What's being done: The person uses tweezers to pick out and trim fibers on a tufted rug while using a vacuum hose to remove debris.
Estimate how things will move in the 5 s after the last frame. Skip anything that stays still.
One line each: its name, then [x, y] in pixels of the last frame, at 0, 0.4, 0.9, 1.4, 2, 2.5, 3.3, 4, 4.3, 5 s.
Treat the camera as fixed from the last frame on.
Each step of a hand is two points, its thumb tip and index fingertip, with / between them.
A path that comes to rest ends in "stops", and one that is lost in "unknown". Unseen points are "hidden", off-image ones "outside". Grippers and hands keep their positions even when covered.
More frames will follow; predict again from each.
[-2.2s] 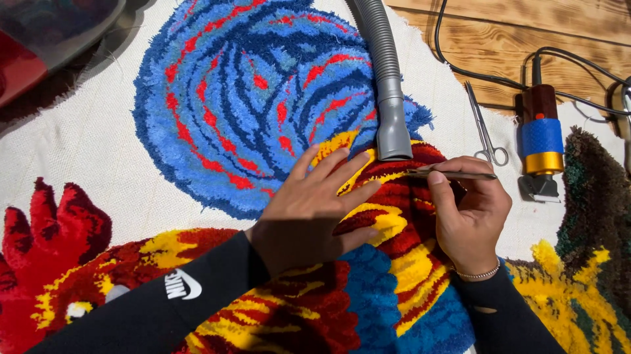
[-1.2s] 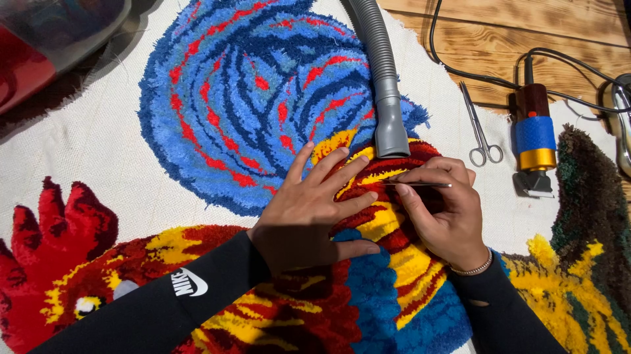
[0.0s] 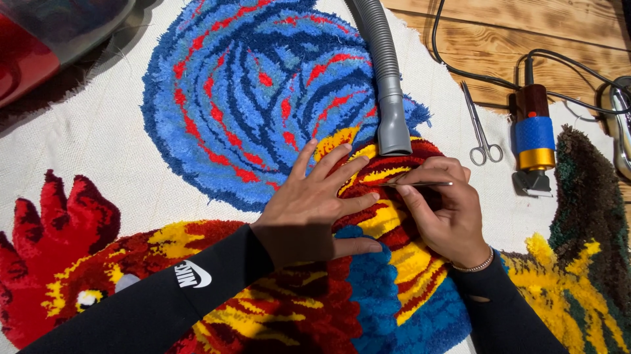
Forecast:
metal tweezers: [418, 184] [417, 183] [405, 187] [405, 188] [404, 187] [404, 186] [403, 184] [404, 186] [407, 185] [409, 184]
right hand: [400, 189]/[401, 182] [400, 189]/[402, 180] [390, 192]/[392, 182] [390, 193]/[392, 183] [388, 194]/[388, 184] [388, 193]/[390, 182] stops

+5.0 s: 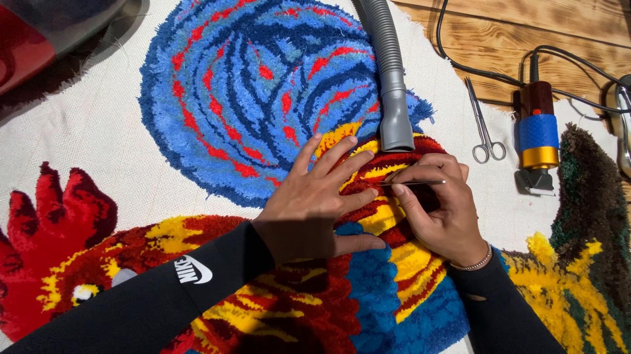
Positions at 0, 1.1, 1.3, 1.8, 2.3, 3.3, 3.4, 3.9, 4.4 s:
metal tweezers: [413, 182] [440, 166] [444, 165] [448, 163] [427, 166] [478, 157] [474, 157] [451, 165] [424, 184]
left hand: [377, 252]/[371, 193] [381, 253]/[379, 195] [379, 233]/[358, 179] [368, 232]/[346, 170] [357, 206]/[339, 167] [367, 171]/[349, 88] [369, 170]/[350, 88] [395, 180]/[363, 74] [394, 183]/[363, 73]
right hand: [395, 189]/[397, 180] [423, 168]/[429, 160] [425, 165]/[434, 157] [429, 164]/[439, 157] [408, 170]/[414, 159] [459, 161]/[469, 147] [454, 164]/[463, 152] [433, 172]/[439, 159] [406, 190]/[411, 182]

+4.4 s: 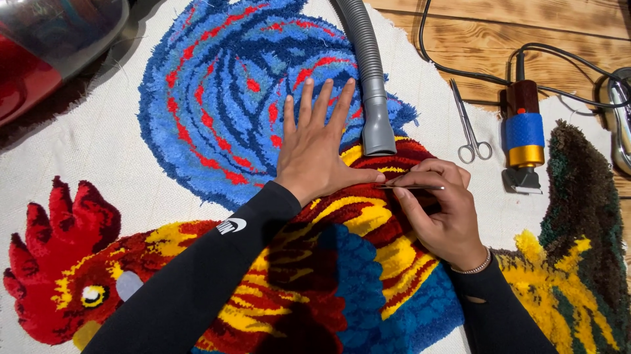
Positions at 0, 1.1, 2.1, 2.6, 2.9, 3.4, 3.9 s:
metal tweezers: [412, 187] [408, 185] [416, 181] [409, 185] [426, 177] [416, 181] [411, 183]
right hand: [395, 193]/[399, 184] [395, 191]/[396, 183] [401, 189]/[402, 182] [395, 191]/[395, 182] [412, 182]/[414, 174] [400, 189]/[400, 182] [397, 191]/[395, 182]

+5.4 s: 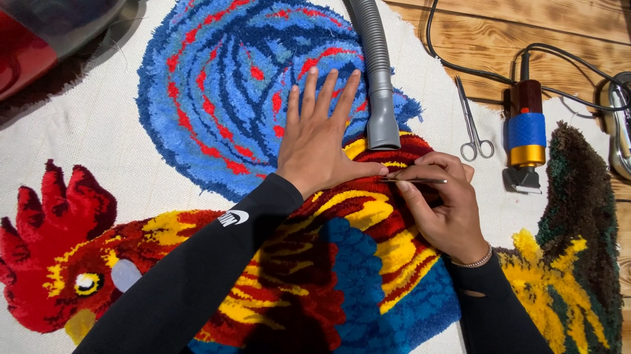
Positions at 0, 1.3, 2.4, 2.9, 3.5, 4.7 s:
left hand: [387, 178]/[353, 69] [370, 184]/[360, 76] [370, 181]/[360, 76] [378, 178]/[357, 76] stops

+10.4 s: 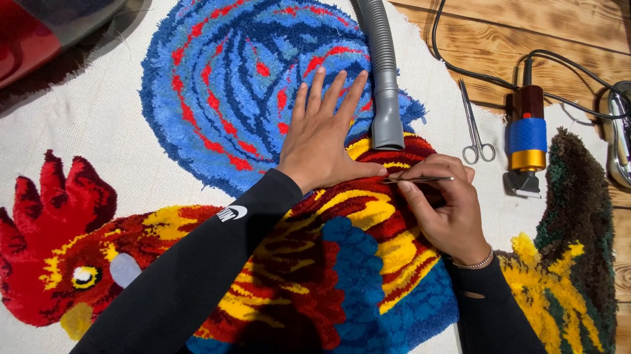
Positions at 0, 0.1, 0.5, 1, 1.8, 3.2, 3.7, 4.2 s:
metal tweezers: [419, 179] [416, 180] [438, 173] [462, 162] [424, 179] [414, 178] stops
left hand: [384, 177]/[362, 70] [384, 177]/[361, 71] [384, 176]/[362, 72] [389, 177]/[362, 71] [380, 180]/[365, 73] [374, 183]/[369, 76] stops
right hand: [403, 187]/[407, 178] [401, 187]/[404, 180] [421, 175]/[427, 169] [444, 161]/[449, 159] [409, 186]/[413, 178] [399, 184]/[405, 174] [401, 185]/[405, 175] [398, 190]/[402, 182]

